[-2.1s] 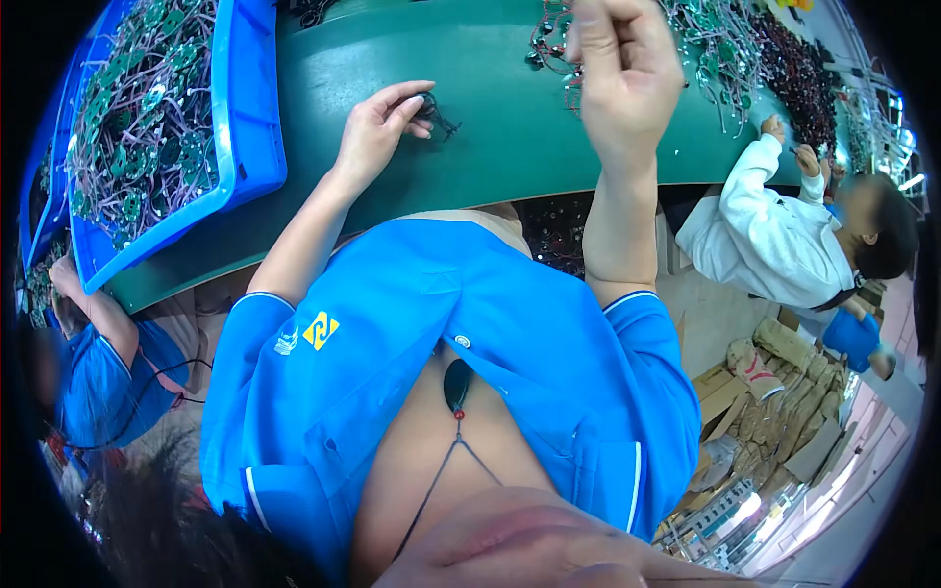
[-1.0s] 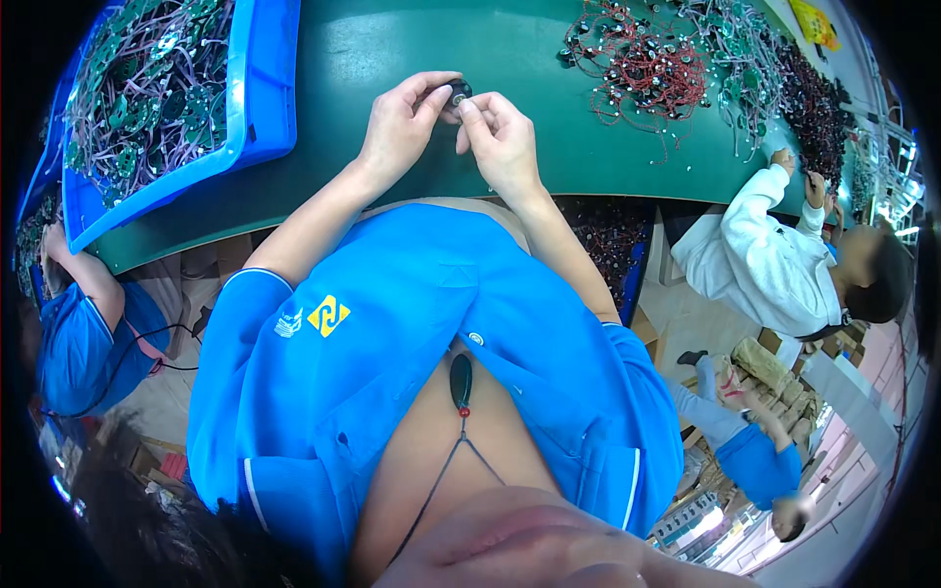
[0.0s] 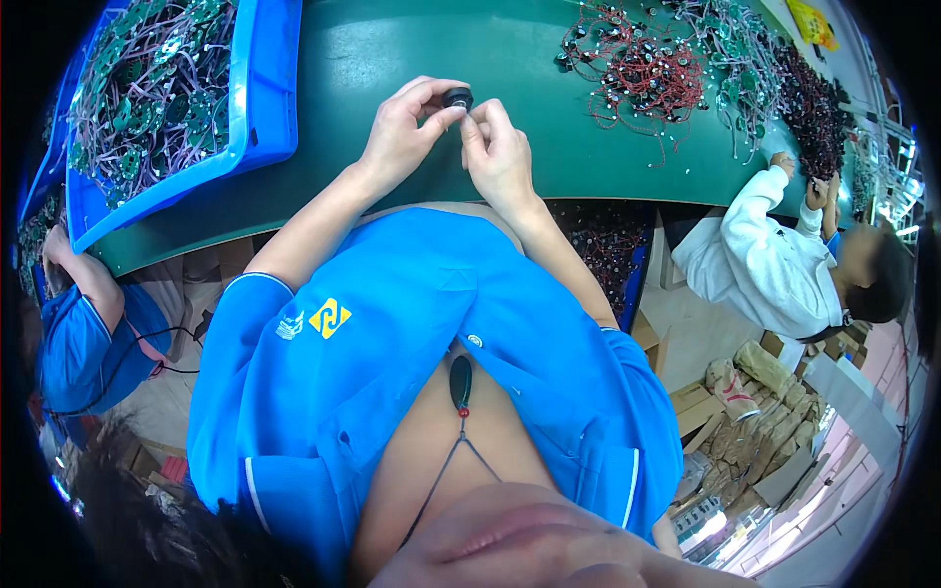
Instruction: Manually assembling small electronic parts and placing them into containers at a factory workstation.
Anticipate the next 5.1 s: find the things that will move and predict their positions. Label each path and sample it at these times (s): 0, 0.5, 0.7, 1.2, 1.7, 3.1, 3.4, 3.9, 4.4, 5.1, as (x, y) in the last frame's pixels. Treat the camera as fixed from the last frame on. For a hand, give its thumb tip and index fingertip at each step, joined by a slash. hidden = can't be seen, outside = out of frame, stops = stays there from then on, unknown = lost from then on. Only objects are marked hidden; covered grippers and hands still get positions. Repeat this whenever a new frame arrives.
black plastic ring housing: (457, 98) (450, 99) (453, 102) (484, 103) hidden hidden hidden hidden hidden hidden
small round component with red wire: (460, 106) (454, 107) (455, 109) (488, 112) hidden hidden hidden hidden hidden hidden
black plastic ring housing: hidden hidden hidden hidden hidden (427, 79) (443, 82) (449, 82) (449, 84) (433, 83)
small round component with red wire: hidden hidden hidden hidden hidden (515, 56) (570, 9) (458, 80) (456, 90) (440, 91)
left hand: (454, 108)/(462, 89) (451, 110)/(457, 95) (456, 112)/(461, 100) (487, 115)/(490, 101) outside (423, 80)/(428, 68) (432, 79)/(437, 67) (437, 84)/(444, 70) (449, 98)/(448, 72) (436, 91)/(433, 76)
right hand: (468, 122)/(472, 130) (463, 123)/(467, 133) (463, 126)/(469, 136) (494, 131)/(499, 140) (620, 192)/(626, 180) (514, 74)/(510, 48) (558, 30)/(556, 6) (473, 92)/(475, 88) (467, 101)/(468, 99) (453, 103)/(457, 100)

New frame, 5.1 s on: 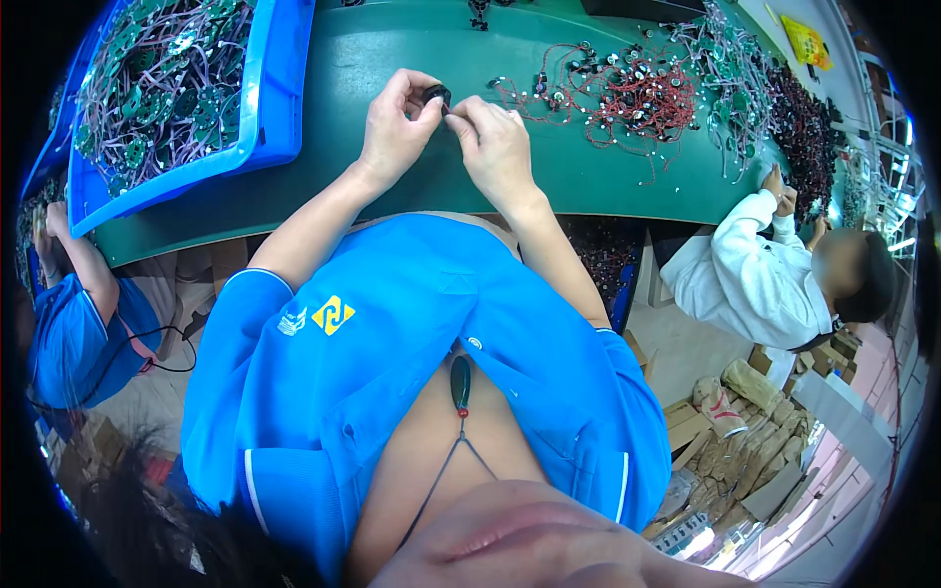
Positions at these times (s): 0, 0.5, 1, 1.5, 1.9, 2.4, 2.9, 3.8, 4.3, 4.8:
black plastic ring housing: (437, 97) (367, 40) (530, 121) hidden hidden hidden hidden hidden hidden hidden
small round component with red wire: (443, 104) (374, 43) (534, 127) hidden hidden hidden hidden hidden hidden hidden
black plastic ring housing: hidden hidden hidden hidden hidden outside (471, 113) (462, 109) (457, 112) (450, 115)
small round component with red wire: hidden hidden (505, 167) (505, 167) (521, 159) (559, 136) (492, 112) (465, 114) (462, 118) (456, 122)
left hand: (439, 104)/(437, 89) (374, 52)/(364, 35) (461, 92)/(465, 70) (453, 78)/(455, 63) (466, 18)/(456, 9) (479, 5)/outside (466, 116)/(474, 99) (457, 122)/(462, 98) (457, 125)/(462, 103) (455, 126)/(457, 104)
right hand: (455, 117)/(459, 114) (466, 111)/(471, 96) (547, 155)/(552, 134) (546, 190)/(558, 170) (510, 162)/(525, 149) (554, 143)/(555, 131) (497, 120)/(495, 107) (472, 128)/(477, 130) (471, 132)/(471, 132) (466, 134)/(468, 132)

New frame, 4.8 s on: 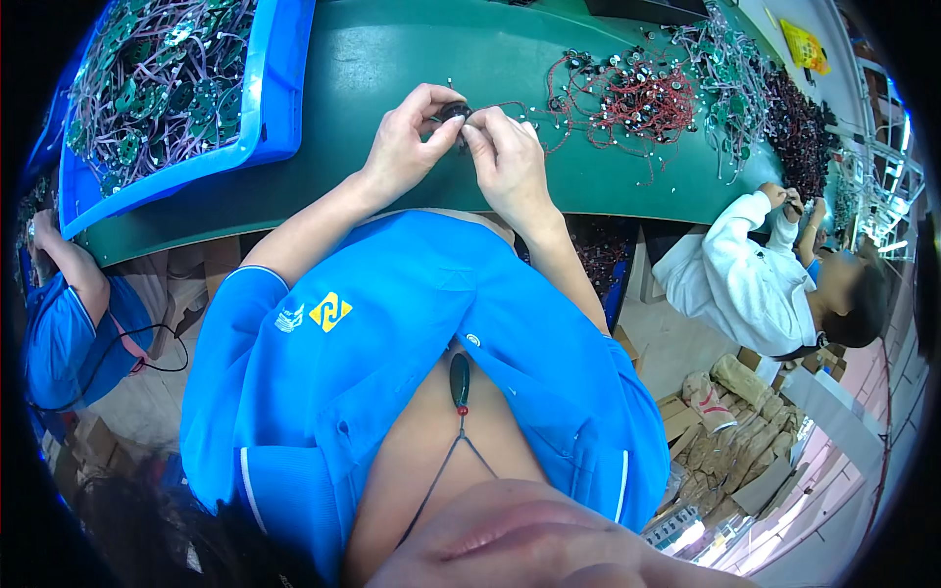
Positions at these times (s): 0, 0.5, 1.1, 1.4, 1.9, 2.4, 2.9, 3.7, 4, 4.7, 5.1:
small round component with red wire: (538, 128) (538, 128) (538, 128) (538, 128) (510, 116) (507, 118) (504, 116) (507, 114) (523, 111) (517, 105) (509, 116)
left hand: (457, 124)/(460, 102) (457, 116)/(461, 98) (482, 111)/(494, 91) (468, 73)/(477, 53) outside outside outside (564, 30)/(574, 11) outside (483, 17)/outside (487, 37)/(491, 6)
right hand: (469, 132)/(471, 131) (474, 130)/(478, 127) (597, 217)/(608, 200) (496, 130)/(507, 115) (500, 125)/(504, 124) (497, 133)/(501, 127) (498, 130)/(502, 125) (485, 124)/(491, 123) (484, 119)/(490, 118) (498, 107)/(506, 109) (512, 109)/(521, 114)

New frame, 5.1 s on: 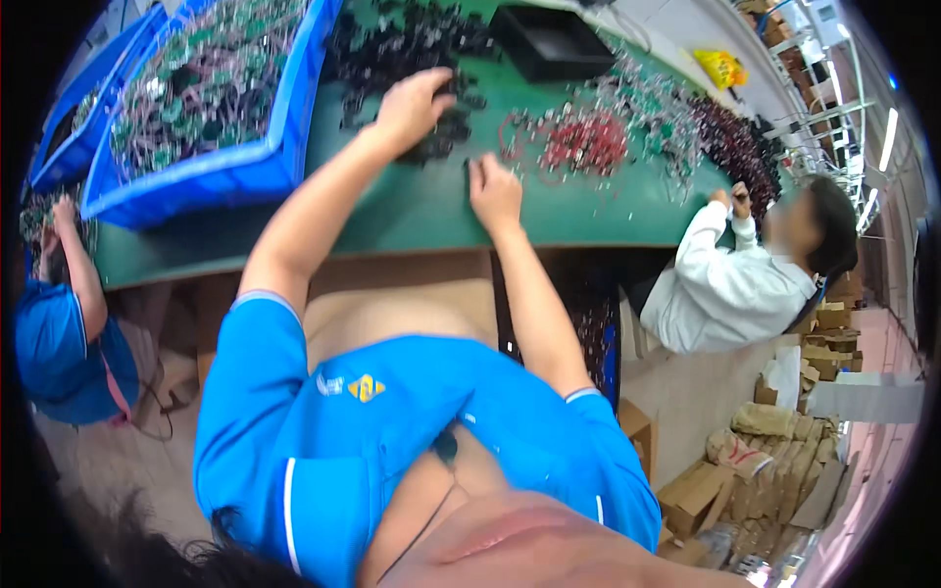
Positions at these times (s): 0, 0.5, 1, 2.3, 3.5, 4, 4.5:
black plastic ring housing: hidden hidden hidden (418, 154) (429, 196) (395, 210) (415, 219)
small round component with red wire: (470, 163) (473, 151) (472, 155) (472, 160) (468, 164) (495, 108) (429, 220)
pile of black plastic housings: (404, 66) (415, 101) (424, 131) (411, 66) stops
left hand: (446, 102)/(446, 78) (407, 136)/(404, 113) (407, 147)/(410, 118) (426, 150)/(431, 130) (426, 194)/(438, 178) (393, 201)/(407, 187) (404, 228)/(415, 198)
right hand: (474, 166)/(482, 171) (476, 156)/(483, 160) (476, 158)/(482, 161) (476, 164)/(482, 167) (471, 173)/(473, 171) (497, 113)/(497, 112) (431, 226)/(431, 226)

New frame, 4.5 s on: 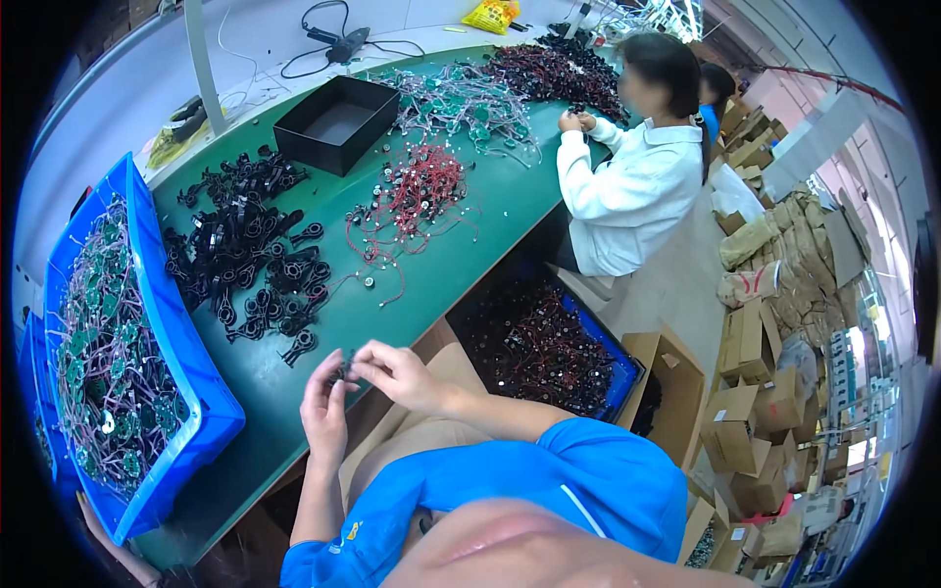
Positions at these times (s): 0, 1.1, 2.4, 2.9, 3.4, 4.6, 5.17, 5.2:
black plastic ring housing: (344, 372) (368, 382) (405, 331) (373, 267) (374, 282) (372, 306) (378, 312) (378, 313)
small round component with red wire: (353, 369) (371, 382) (410, 336) (398, 277) (376, 287) (380, 311) stops
left hand: (342, 385)/(331, 356) (360, 387)/(363, 367) (397, 340)/(402, 325) (359, 276)/(370, 266) (366, 293)/(371, 275) (372, 315)/(373, 297) (370, 322)/(376, 308) (371, 324)/(377, 311)
right hand: (359, 370)/(359, 369) (375, 389)/(376, 387) (426, 341)/(426, 336) (408, 282)/(403, 284) (386, 290)/(385, 297) (390, 319)/(390, 326) stops

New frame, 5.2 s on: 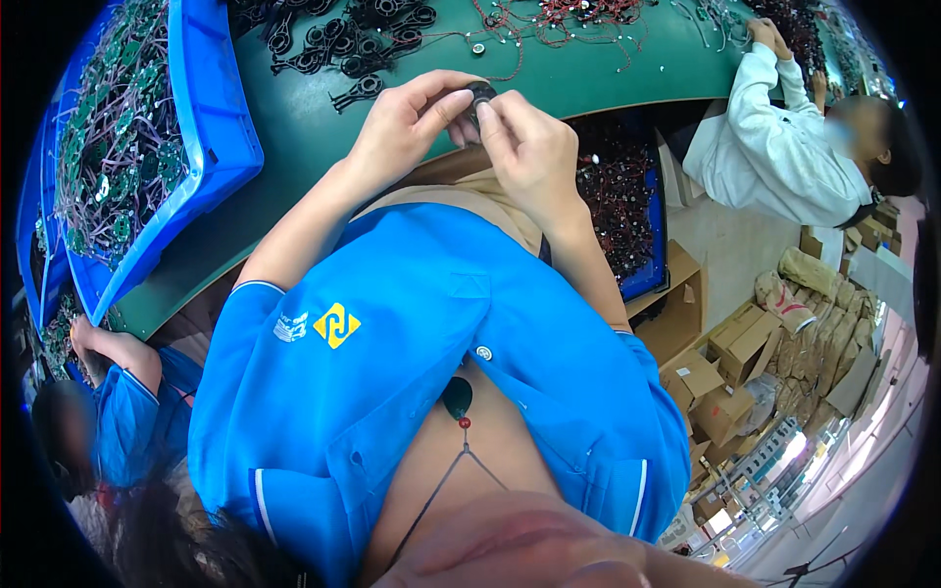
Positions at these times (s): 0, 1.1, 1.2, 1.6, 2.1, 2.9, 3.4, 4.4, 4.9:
black plastic ring housing: (479, 93) (482, 98) (479, 100) (471, 108) (468, 119) hidden hidden hidden hidden
small round component with red wire: (481, 100) (488, 105) (485, 107) (477, 114) (474, 126) hidden hidden hidden hidden
black plastic ring housing: (363, 90) (363, 90) (363, 90) (363, 90) (363, 90) (368, 82) (370, 77) (432, 97) (464, 107)
small round component with red wire: (478, 49) (478, 49) (478, 49) (478, 49) (478, 49) (478, 49) (477, 31) (450, 71) (509, 94)
left hand: (465, 101)/(480, 88) (470, 114)/(475, 92) (472, 119)/(475, 95) (471, 125)/(468, 104) (468, 127)/(473, 112) (370, 92)/(366, 70) (368, 90)/(367, 74) (421, 94)/(434, 72) (461, 107)/(478, 87)
right hand: (491, 113)/(492, 119) (497, 113)/(480, 122) (500, 111)/(483, 123) (482, 128)/(475, 152) (481, 142)/(482, 157) (597, 140)/(608, 130) (480, 52)/(476, 43) (453, 84)/(451, 75) (504, 110)/(503, 113)

